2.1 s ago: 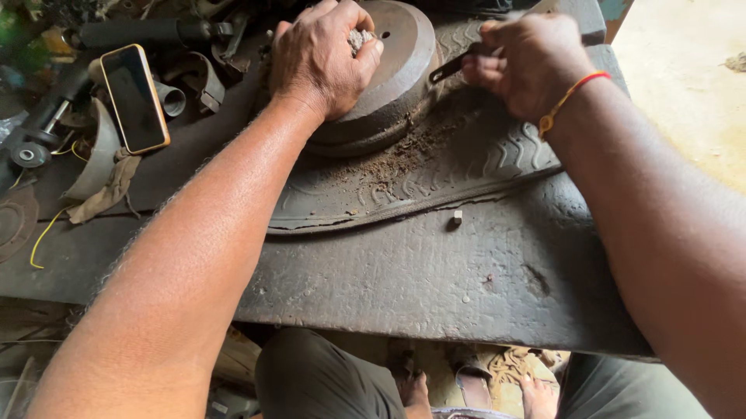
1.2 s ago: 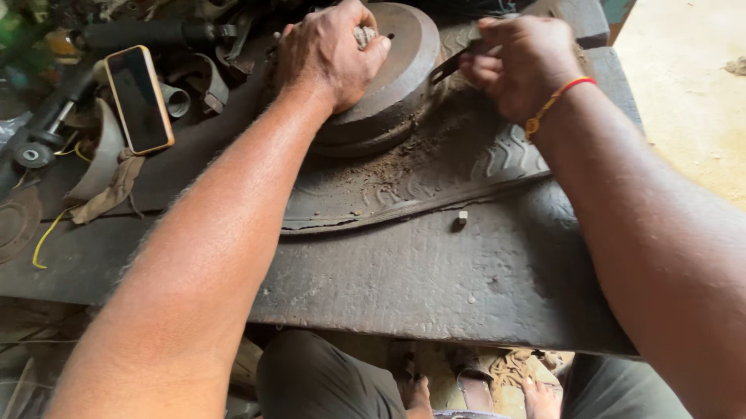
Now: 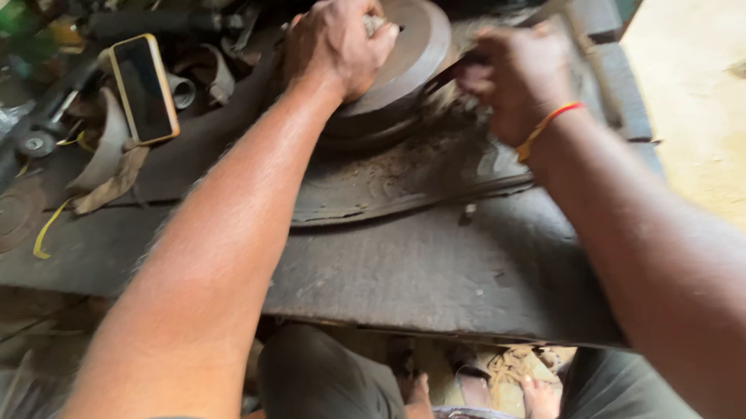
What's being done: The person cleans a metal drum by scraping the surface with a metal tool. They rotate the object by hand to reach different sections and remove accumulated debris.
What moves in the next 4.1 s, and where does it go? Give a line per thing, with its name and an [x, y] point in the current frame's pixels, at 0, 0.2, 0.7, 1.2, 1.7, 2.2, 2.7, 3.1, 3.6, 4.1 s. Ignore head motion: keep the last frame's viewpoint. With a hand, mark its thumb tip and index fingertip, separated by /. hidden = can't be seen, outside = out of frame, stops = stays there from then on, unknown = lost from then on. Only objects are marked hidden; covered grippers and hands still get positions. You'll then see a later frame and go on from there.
long flat metal scraper blade: [511, 34] [525, 28] [518, 31] [506, 36] [508, 36] [517, 33] [493, 35] [495, 37] [510, 36] [512, 32]
left hand: [388, 31]/[371, 28] [385, 31]/[368, 31] [389, 29]/[370, 25] [387, 30]/[368, 26] [385, 26]/[363, 31] [388, 28]/[364, 21] [388, 25]/[368, 22] [388, 28]/[367, 36] stops
right hand: [490, 30]/[509, 32] [505, 12]/[516, 11] [504, 30]/[517, 22] [487, 36]/[495, 34] [499, 34]/[497, 36] [507, 24]/[499, 30] [466, 52]/[486, 40] [473, 45]/[485, 41] [483, 35]/[495, 31] [482, 22]/[503, 21]

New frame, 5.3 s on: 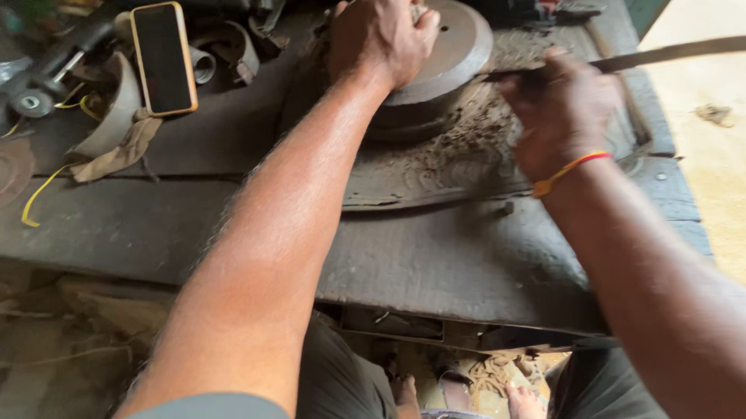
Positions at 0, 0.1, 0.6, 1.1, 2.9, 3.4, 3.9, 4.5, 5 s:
long flat metal scraper blade: [606, 64] [589, 63] [588, 64] [576, 63] [559, 45] [553, 53] [539, 68] [538, 61] [634, 30]
left hand: [430, 11]/[414, 15] [428, 11]/[410, 18] [419, 1]/[403, 33] [426, 0]/[406, 26] [431, 7]/[416, 26] [424, 7]/[415, 29] [423, 8]/[411, 19] outside/[418, 14] [447, 102]/[431, 29]
right hand: [545, 48]/[541, 59] [530, 57]/[537, 65] [531, 47]/[529, 61] [537, 51]/[540, 61] [517, 46]/[514, 52] [506, 53]/[504, 59] [503, 72]/[527, 64] [501, 67]/[516, 63] [603, 15]/[623, 12]

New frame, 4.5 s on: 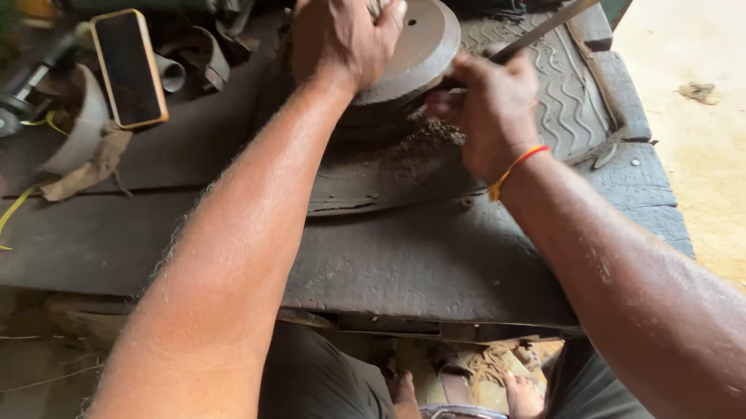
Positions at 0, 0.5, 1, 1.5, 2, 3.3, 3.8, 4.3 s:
rusty metal brake drum: [382, 64] [387, 62] [397, 33] [390, 41] [387, 50] stops
long flat metal scraper blade: [504, 55] [596, 19] [586, 8] [569, 10] [556, 19] [543, 17] [528, 19] [530, 14]
left hand: outside/[381, 14] [415, 101]/[393, 28] [453, 16]/outside [445, 4]/outside [446, 10]/outside [427, 5]/outside stops
right hand: [466, 63]/[482, 58] [565, 5]/[585, 1] outside outside outside/[532, 2] outside outside outside

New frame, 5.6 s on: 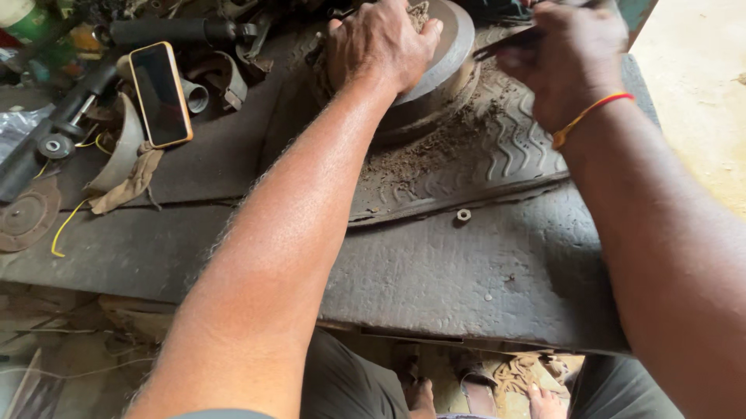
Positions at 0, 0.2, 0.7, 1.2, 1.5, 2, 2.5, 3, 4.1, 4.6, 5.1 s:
long flat metal scraper blade: [565, 21] [562, 25] [551, 26] [527, 32] [550, 1] [554, 16] [556, 29] [560, 46] [592, 94] [521, 88] [601, 54]
right hand: [533, 9]/[542, 3] [527, 18]/[532, 17] [519, 31]/[531, 25] [505, 17]/[514, 18] [555, 1]/outside [514, 33]/[508, 20] [518, 53]/[504, 50] [505, 80]/[492, 79] [535, 20]/[528, 12] [507, 39]/outside outside

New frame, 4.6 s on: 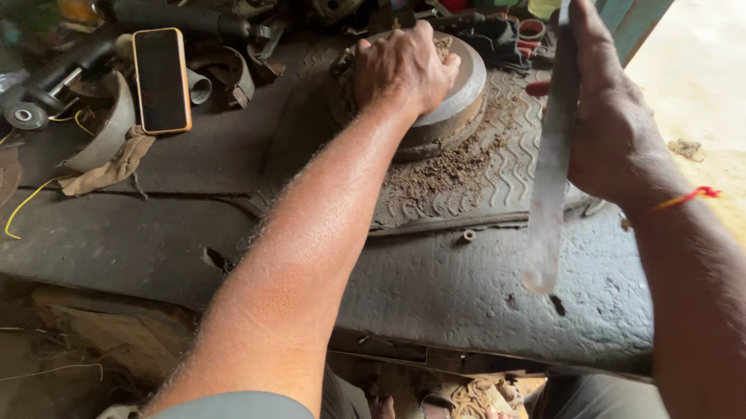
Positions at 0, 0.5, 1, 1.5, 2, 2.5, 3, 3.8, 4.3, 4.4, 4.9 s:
long flat metal scraper blade: [555, 134] [615, 117] [626, 113] [604, 165] [577, 207] [619, 182] [578, 210] [588, 215] [583, 156] [589, 135] [570, 92]
left hand: [451, 57]/[424, 51] [452, 56]/[424, 45] [455, 61]/[426, 51] [454, 58]/[427, 48] [453, 56]/[426, 47] [459, 55]/[433, 37] [453, 54]/[431, 40] [459, 55]/[435, 38] [461, 59]/[439, 47] [458, 59]/[436, 47] [457, 64]/[433, 35]
right hand: [555, 91]/[562, 18] [615, 56]/[608, 27] [511, 87]/[507, 74] [506, 116]/[496, 110] [474, 142]/[468, 135] [511, 119]/[508, 110] [469, 147]/[474, 141] [469, 154]/[477, 148] [494, 142]/[499, 129] [514, 134]/[516, 125] [509, 110]/[514, 106]

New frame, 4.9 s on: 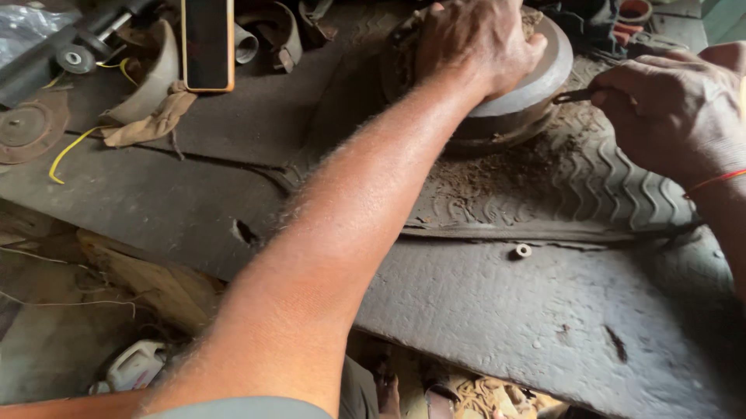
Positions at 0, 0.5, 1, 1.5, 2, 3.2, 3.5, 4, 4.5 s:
long flat metal scraper blade: [676, 81] [660, 83] [672, 83] [653, 85] [660, 94] [683, 80] [677, 86] [638, 109] [654, 100]
left hand: [534, 35]/outside [537, 34]/outside [536, 36]/[514, 1] [537, 32]/[516, 2] [537, 36]/[511, 4] [536, 29]/[514, 23] [543, 30]/[520, 14] stops
right hand: [592, 96]/[599, 92] [575, 100]/[589, 102] [580, 105]/[592, 105] [572, 101]/[586, 106] [581, 111]/[594, 110] [589, 95]/[604, 96] [581, 103]/[591, 99] [568, 122]/[578, 125] [561, 119]/[571, 114]

